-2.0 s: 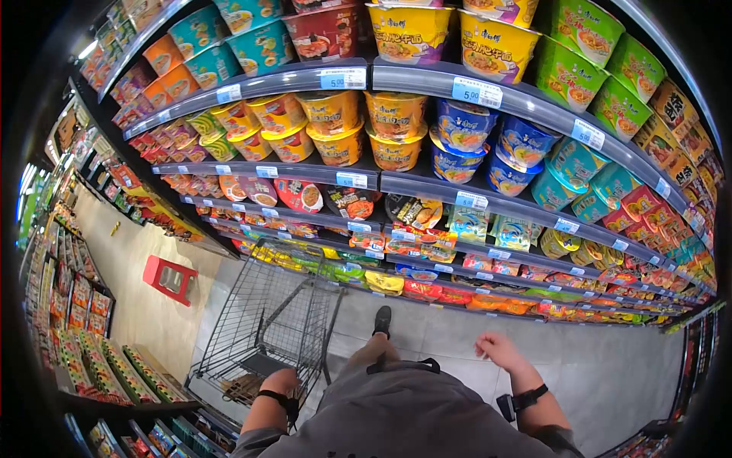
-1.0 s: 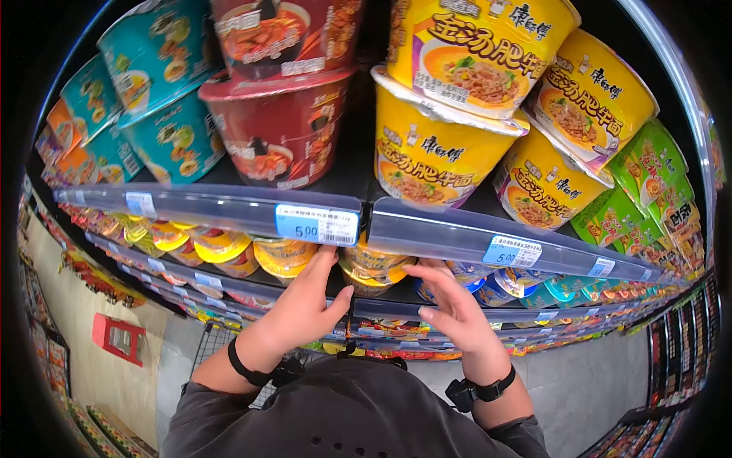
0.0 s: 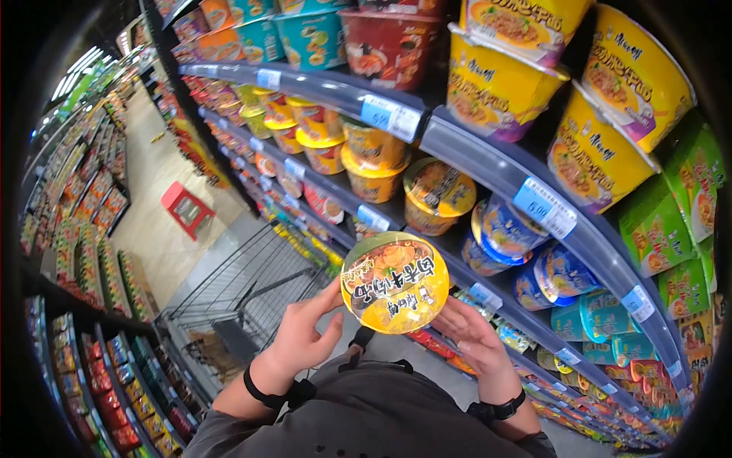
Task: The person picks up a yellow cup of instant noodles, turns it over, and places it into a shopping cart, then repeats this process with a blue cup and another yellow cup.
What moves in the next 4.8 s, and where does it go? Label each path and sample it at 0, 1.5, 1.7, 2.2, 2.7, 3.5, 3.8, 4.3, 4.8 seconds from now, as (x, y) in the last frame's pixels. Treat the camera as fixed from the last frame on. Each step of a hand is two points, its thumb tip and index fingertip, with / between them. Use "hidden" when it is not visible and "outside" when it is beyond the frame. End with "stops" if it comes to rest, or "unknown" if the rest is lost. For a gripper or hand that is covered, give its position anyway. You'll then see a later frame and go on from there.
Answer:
yellow instant noodle cup: (395, 283) (199, 400) (201, 387) (227, 339) (274, 342) stops
left hand: (336, 319)/(342, 271) (197, 429)/(194, 407) (194, 410)/(188, 387) (215, 352)/(217, 345) (262, 347)/(265, 351) (255, 345)/(256, 343) (207, 335)/(209, 330) (194, 403)/(194, 397) (218, 408)/(217, 398)
right hand: (462, 348)/(448, 296) (197, 407)/(204, 391) (202, 394)/(211, 381) (225, 332)/(232, 331) (274, 333)/(278, 331) (274, 330)/(278, 331) (262, 302)/(265, 308) (277, 317)/(272, 320) (324, 358)/(318, 359)

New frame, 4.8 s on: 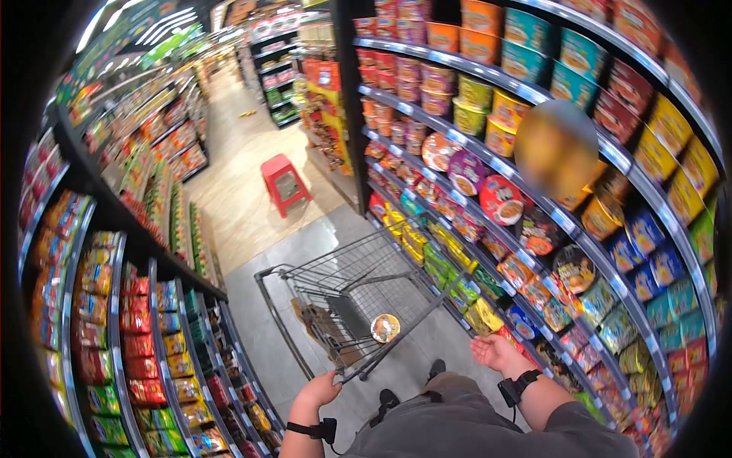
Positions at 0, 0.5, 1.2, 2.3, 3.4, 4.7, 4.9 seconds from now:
blue instant noodle cup: (646, 229) (646, 229) (646, 229) (640, 245) (635, 300) (416, 337) (371, 339)
left hand: (340, 385)/(335, 375) (421, 361)/(416, 348) (560, 335)/(563, 328) (633, 231)/(638, 219) (613, 321)/(625, 291) (392, 381)/(382, 341) (350, 381)/(336, 343)
right hand: (484, 338)/(477, 339) (556, 360)/(550, 357) (618, 376)/(613, 370) (661, 280)/(658, 256) (648, 358)/(650, 326) (478, 364)/(453, 329) (426, 367)/(406, 330)

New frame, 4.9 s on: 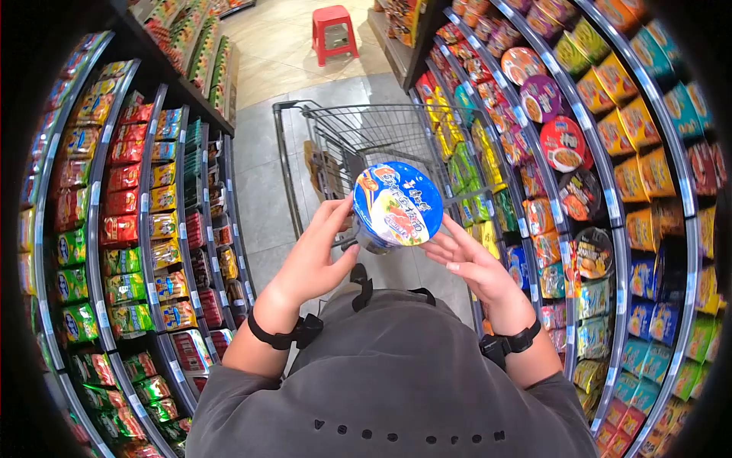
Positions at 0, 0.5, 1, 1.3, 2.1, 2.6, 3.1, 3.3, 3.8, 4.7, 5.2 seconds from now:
blue instant noodle cup: (397, 206) (366, 195) (387, 171) (394, 194) (387, 204) (387, 197) stops
left hand: (353, 249)/(356, 195) (326, 225)/(324, 185) (364, 176)/(353, 157) (382, 192)/(376, 195) (379, 206)/(371, 207) (378, 205)/(378, 208) (320, 182)/(321, 175) (291, 208)/(292, 200) (310, 226)/(312, 218) (447, 261)/(451, 251) (523, 319)/(526, 310)
right hand: (449, 267)/(438, 213) (404, 232)/(397, 194) (427, 166)/(413, 163) (419, 181)/(408, 180) (404, 194)/(398, 196) (404, 190)/(401, 196) (425, 180)/(418, 184) (438, 192)/(432, 194) (469, 252)/(462, 251) (499, 369)/(495, 362) (525, 398)/(523, 389)

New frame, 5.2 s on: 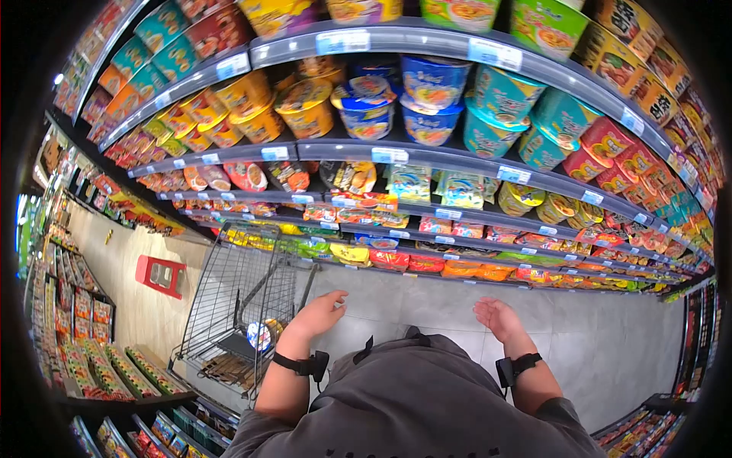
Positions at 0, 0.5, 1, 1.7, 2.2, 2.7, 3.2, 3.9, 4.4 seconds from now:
blue instant noodle cup: (433, 82) (433, 82) (433, 82) (430, 93) (431, 94) (400, 231) (327, 302) (212, 385) (222, 373)
left hand: (344, 308)/(345, 295) (372, 249)/(379, 228) (374, 107)/(377, 79) (395, 104)/(397, 73) (399, 122)/(388, 78) (370, 275)/(363, 229) (299, 341)/(291, 305) (209, 405)/(199, 388) (219, 394)/(214, 379)
right hand: (490, 303)/(481, 299) (505, 264)/(495, 255) (484, 166)/(470, 130) (456, 128)/(449, 88) (466, 155)/(476, 97) (448, 274)/(435, 232) (371, 326)/(358, 298) (217, 385)/(219, 370) (221, 363)/(228, 357)

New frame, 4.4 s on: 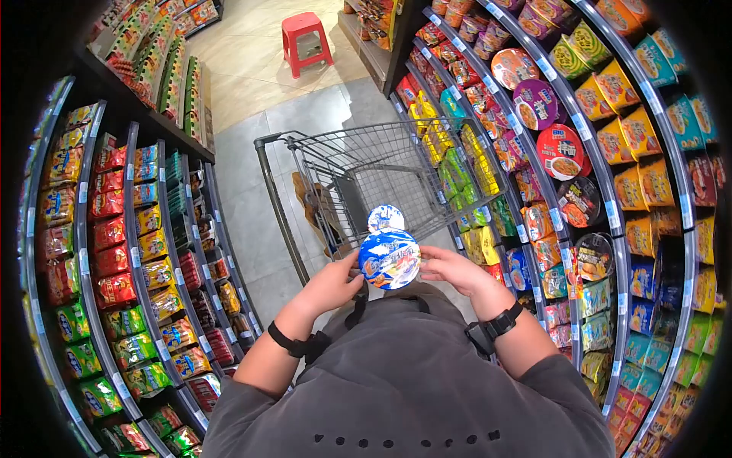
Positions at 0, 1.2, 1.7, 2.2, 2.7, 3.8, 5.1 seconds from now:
blue instant noodle cup: (389, 260) (385, 221) stops
blue instant noodle cup: (640, 279) (640, 279) (640, 279) (640, 279) (640, 279) (640, 279) (642, 318)
left hand: (362, 279)/(363, 250) (371, 225)/(361, 229) (357, 228)/(355, 220) (341, 258)/(343, 249) (372, 261)/(374, 250) (578, 316)/(584, 310) (637, 319)/(650, 300)
right hand: (420, 263)/(410, 252) (405, 212)/(398, 214) (430, 204)/(422, 207) (472, 262)/(464, 257) (497, 312)/(489, 307) (578, 382)/(578, 372) (632, 349)/(643, 335)

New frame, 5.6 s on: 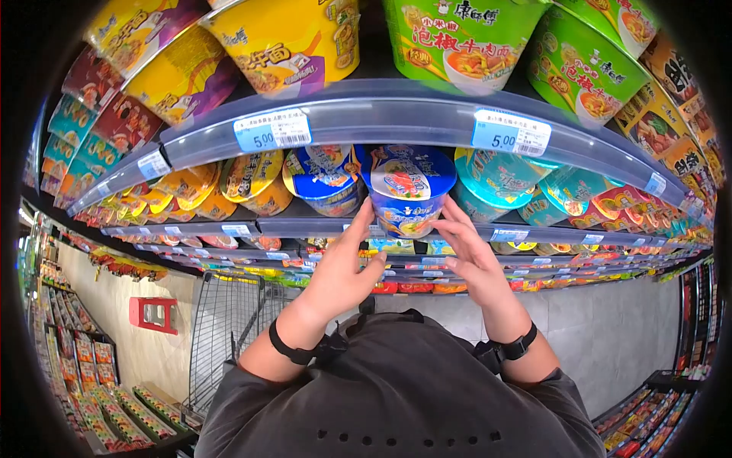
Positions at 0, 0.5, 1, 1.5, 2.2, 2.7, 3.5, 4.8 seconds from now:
blue instant noodle cup: (406, 188) (405, 276) (341, 351) (248, 415) (224, 439) (199, 395) (260, 345) (253, 349)
left hand: (377, 256)/(369, 197) (378, 324)/(364, 276) (325, 381)/(314, 354) (249, 433)/(239, 419) (232, 456)/(230, 447) (205, 410)/(198, 401) (258, 351)/(264, 356) (209, 382)/(211, 378)
right hand: (447, 264)/(432, 225) (456, 308)/(450, 272) (387, 371)/(365, 331) (283, 422)/(262, 402) (237, 439)/(232, 429) (204, 387)/(208, 380) (255, 338)/(260, 337) (251, 327)/(255, 328)

